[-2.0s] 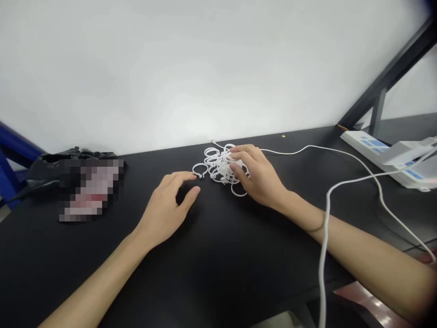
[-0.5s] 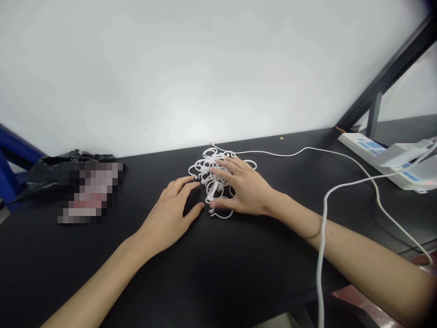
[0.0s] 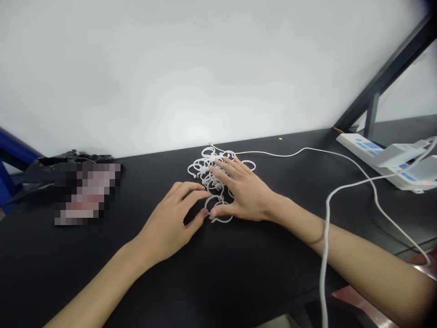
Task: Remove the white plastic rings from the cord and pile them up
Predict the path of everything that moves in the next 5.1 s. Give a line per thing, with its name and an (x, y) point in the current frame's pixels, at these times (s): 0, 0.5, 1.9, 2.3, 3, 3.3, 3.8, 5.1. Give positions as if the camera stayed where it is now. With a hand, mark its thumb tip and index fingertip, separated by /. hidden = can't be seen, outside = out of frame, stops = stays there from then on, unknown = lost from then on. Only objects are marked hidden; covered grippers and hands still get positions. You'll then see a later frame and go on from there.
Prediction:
white plastic ring: (214, 204) (211, 203) (208, 198) (211, 198) (215, 201) (214, 203) (213, 201) (160, 175)
left hand: (204, 208)/(210, 196) (204, 210)/(209, 205) (200, 201)/(208, 195) (201, 201)/(207, 196) (199, 199)/(203, 200) (199, 200)/(202, 202) (198, 199)/(201, 199) (156, 179)/(156, 180)
right hand: (209, 218)/(209, 168) (210, 216)/(207, 171) (209, 208)/(202, 188) (209, 209)/(203, 189) (208, 210)/(209, 192) (207, 211)/(210, 195) (204, 220)/(206, 189) (219, 183)/(220, 183)

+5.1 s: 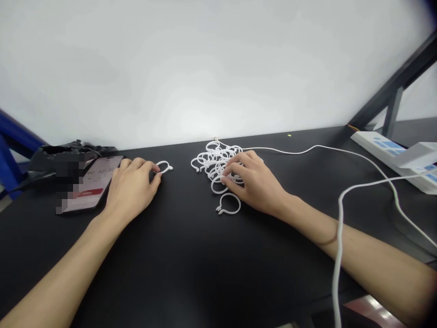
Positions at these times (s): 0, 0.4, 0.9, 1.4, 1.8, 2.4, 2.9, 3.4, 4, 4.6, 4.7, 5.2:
white plastic ring: (163, 168) (153, 165) (153, 161) stops
white plastic ring: (220, 185) (222, 181) (221, 181) (219, 189) (207, 185) (205, 191) (164, 162) (158, 163) (151, 165) stops
white plastic ring: (229, 204) (229, 204) (229, 204) (229, 204) (229, 204) (229, 204) (229, 204) (212, 192) (201, 193) stops
left hand: (159, 172)/(159, 173) (154, 168)/(153, 174) (156, 168)/(158, 165) (207, 187)/(206, 181) (200, 176)/(202, 181) (210, 198)/(207, 177) (172, 166)/(166, 152) (171, 165)/(167, 148) (206, 197)/(212, 185) (204, 195)/(209, 176) (208, 201)/(209, 173) (212, 203)/(208, 185)
right hand: (224, 178)/(225, 178) (225, 173)/(225, 174) (225, 172)/(226, 174) (221, 178)/(223, 181) (221, 193)/(213, 178) (219, 191)/(213, 190) (215, 196)/(214, 183) (216, 197)/(210, 194) (220, 193)/(203, 185) (216, 200)/(212, 197) (218, 196)/(215, 193) (218, 195)/(210, 189)

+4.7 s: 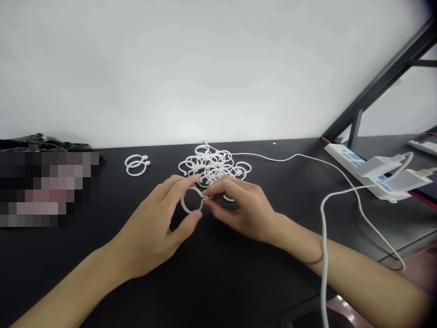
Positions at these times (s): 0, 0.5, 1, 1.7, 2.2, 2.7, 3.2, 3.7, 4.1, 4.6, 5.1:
white plastic ring: (192, 200) (191, 203) (190, 206) (139, 174) (135, 174) stops
white plastic ring: hidden hidden hidden (209, 180) (200, 181) (189, 197) (187, 204) (189, 206) (189, 205) (189, 205) (178, 191)
left hand: (198, 208)/(199, 178) (201, 210)/(198, 191) (201, 214)/(197, 197) (154, 172)/(141, 157) (195, 203)/(193, 172) (195, 207)/(197, 184) (197, 212)/(197, 196) (199, 213)/(197, 198) (199, 214)/(198, 198) (199, 213)/(199, 197) (184, 198)/(186, 182)
right hand: (209, 203)/(206, 200) (208, 201)/(201, 195) (207, 202)/(204, 201) (215, 187)/(213, 179) (210, 191)/(211, 189) (204, 203)/(204, 190) (209, 200)/(202, 198) (210, 200)/(205, 202) (208, 200)/(202, 198) (208, 200)/(202, 199) (209, 198)/(199, 183)

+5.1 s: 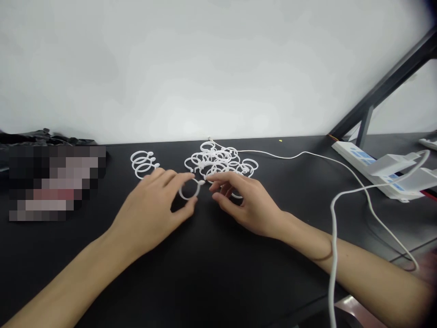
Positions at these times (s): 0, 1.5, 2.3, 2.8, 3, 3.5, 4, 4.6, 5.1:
white plastic ring: (189, 189) (141, 157) stops
white plastic ring: hidden (210, 186) (207, 194) (204, 203) (203, 203) (196, 189) (172, 179) (148, 168) (148, 168)
white plastic ring: hidden hidden hidden hidden hidden hidden (220, 174) (202, 193) (202, 196)
left hand: (192, 195)/(193, 179) (203, 200)/(198, 176) (203, 204)/(199, 209) (211, 210)/(207, 188) (211, 213)/(206, 194) (197, 196)/(195, 177) (167, 176)/(162, 154) (203, 206)/(206, 180) (200, 204)/(206, 185)
right hand: (217, 196)/(207, 180) (217, 201)/(217, 204) (215, 207)/(211, 196) (216, 206)/(211, 202) (216, 204)/(209, 204) (224, 180)/(218, 176) (223, 181)/(222, 180) (218, 192)/(207, 189) (216, 198)/(213, 197)

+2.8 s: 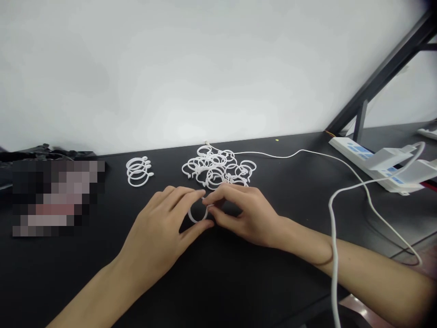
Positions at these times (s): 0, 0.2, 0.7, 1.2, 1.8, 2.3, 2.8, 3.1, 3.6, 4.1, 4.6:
white plastic ring: (198, 210) (196, 211) (191, 197) (167, 188) (143, 178) (143, 178) (143, 178) hidden hidden hidden hidden
white plastic ring: hidden hidden hidden (216, 179) (196, 200) (197, 203) (196, 206) (171, 179) (146, 180) stops
white plastic ring: hidden hidden hidden hidden hidden (214, 192) (214, 192) (215, 192) (201, 198) (198, 203) (202, 211)
left hand: (208, 216)/(203, 194) (208, 218)/(202, 200) (193, 203)/(191, 184) (164, 184)/(159, 162) (200, 212)/(202, 186) (197, 210)/(202, 191) (192, 208)/(206, 197) (170, 186)/(173, 163) (201, 213)/(201, 181) (204, 214)/(201, 192) (210, 223)/(203, 201)
right hand: (212, 211)/(207, 209) (212, 210)/(205, 210) (219, 185)/(213, 182) (219, 185)/(219, 184) (214, 198)/(203, 195) (212, 204)/(209, 203) (215, 205)/(211, 214) (212, 200)/(212, 185) (215, 202)/(208, 205) (211, 204)/(202, 201) (208, 212)/(210, 210)

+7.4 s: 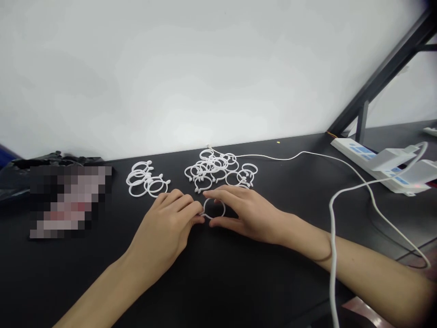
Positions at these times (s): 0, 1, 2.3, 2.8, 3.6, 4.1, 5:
white plastic ring: (214, 209) (215, 211) (166, 174) stops
white plastic ring: (203, 183) (203, 183) (208, 197) (202, 205) (205, 222) (206, 230) (200, 218)
left hand: (197, 210)/(200, 219) (197, 213)/(201, 220) (160, 184)/(156, 174) (202, 221)/(204, 188) (208, 229)/(212, 215) (209, 230)/(215, 227) (205, 221)/(209, 210)
right hand: (212, 223)/(203, 197) (211, 227)/(203, 202) (213, 204)/(206, 198) (209, 219)/(209, 214) (212, 225)/(209, 229) (210, 230)/(213, 235) (209, 224)/(206, 217)

